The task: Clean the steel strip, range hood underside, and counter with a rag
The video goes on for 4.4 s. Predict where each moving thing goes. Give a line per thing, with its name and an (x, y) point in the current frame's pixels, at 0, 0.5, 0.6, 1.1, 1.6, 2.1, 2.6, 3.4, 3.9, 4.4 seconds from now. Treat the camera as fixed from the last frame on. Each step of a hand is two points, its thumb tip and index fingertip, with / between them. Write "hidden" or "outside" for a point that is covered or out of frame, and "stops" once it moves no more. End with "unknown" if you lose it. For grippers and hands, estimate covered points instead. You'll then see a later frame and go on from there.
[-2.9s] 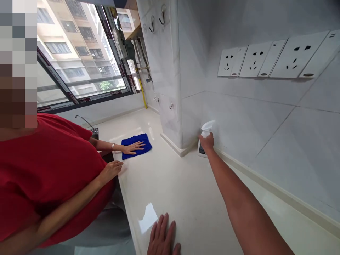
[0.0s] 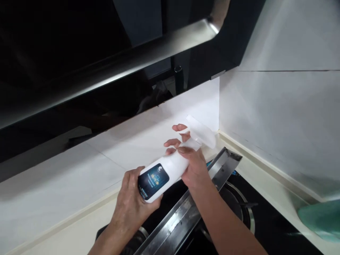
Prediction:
white spray bottle: (170, 168) (167, 162) (168, 162) (163, 158) (161, 158) (157, 163) (147, 172) (119, 193) (100, 205) (94, 213)
left hand: (157, 192)/(146, 169) (158, 190)/(141, 171) (157, 191)/(141, 171) (152, 188)/(134, 169) (151, 190)/(135, 171) (149, 196)/(129, 180) (141, 208)/(115, 193) (116, 233)/(81, 225) (101, 250)/(59, 246) outside/(56, 251)
right hand: (177, 150)/(180, 130) (181, 141)/(177, 122) (182, 139)/(177, 124) (176, 130)/(171, 126) (173, 131)/(166, 123) (170, 131)/(163, 130) (158, 137)/(151, 138) (126, 154)/(119, 155) (105, 163)/(101, 166) (96, 172)/(93, 172)

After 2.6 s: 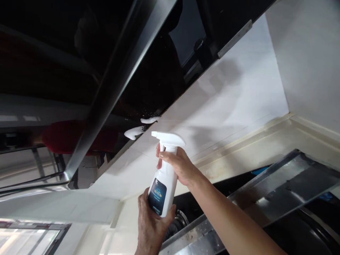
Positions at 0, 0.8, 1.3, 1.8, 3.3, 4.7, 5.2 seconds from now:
white spray bottle: (165, 179) (150, 190) (141, 195) (141, 198) (124, 202) (115, 209) (110, 208)
left hand: (169, 203)/(150, 188) (156, 214)/(137, 202) (150, 220)/(130, 209) (148, 221)/(131, 210) (131, 223)/(120, 213) (123, 228)/(112, 221) unknown
right hand: (159, 155)/(157, 153) (142, 167)/(141, 165) (131, 173)/(133, 172) (132, 176)/(134, 173) (113, 185)/(117, 180) (102, 194)/(107, 192) (103, 191)/(109, 189)

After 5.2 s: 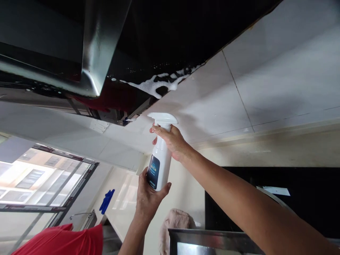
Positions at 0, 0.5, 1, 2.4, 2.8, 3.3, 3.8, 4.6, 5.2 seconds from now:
white spray bottle: (160, 156) (171, 155) (215, 143) hidden hidden hidden hidden hidden hidden
right hand: (151, 127)/(153, 128) (164, 121)/(166, 121) (252, 74)/(236, 90) unknown

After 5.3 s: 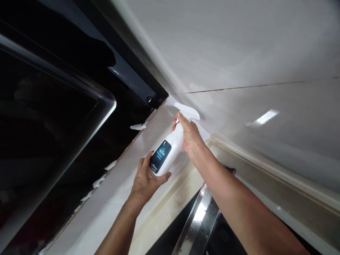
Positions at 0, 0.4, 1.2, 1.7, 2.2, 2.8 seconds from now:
white spray bottle: (169, 145) (171, 143) (172, 144) (170, 143) (169, 142) (183, 201)
left hand: (167, 172)/(153, 152) (169, 170)/(154, 150) (168, 170)/(154, 150) (168, 170)/(153, 151) (167, 168)/(153, 149) (187, 242)/(169, 201)
right hand: (176, 111)/(176, 118) (179, 108)/(176, 111) (181, 110)/(179, 116) (180, 110)/(179, 118) (171, 110)/(175, 116) (172, 168)/(177, 163)

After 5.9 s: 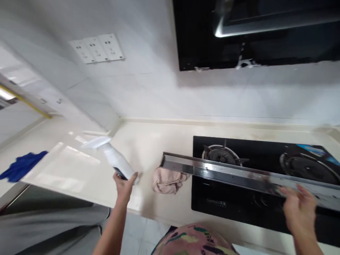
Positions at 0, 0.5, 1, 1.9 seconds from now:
white spray bottle: (116, 159) (121, 152) (120, 153) (119, 155)
pink rag: (168, 180) (168, 180) (168, 180) (164, 201)
left hand: (136, 172)/(120, 172) (138, 161)/(123, 162) unknown

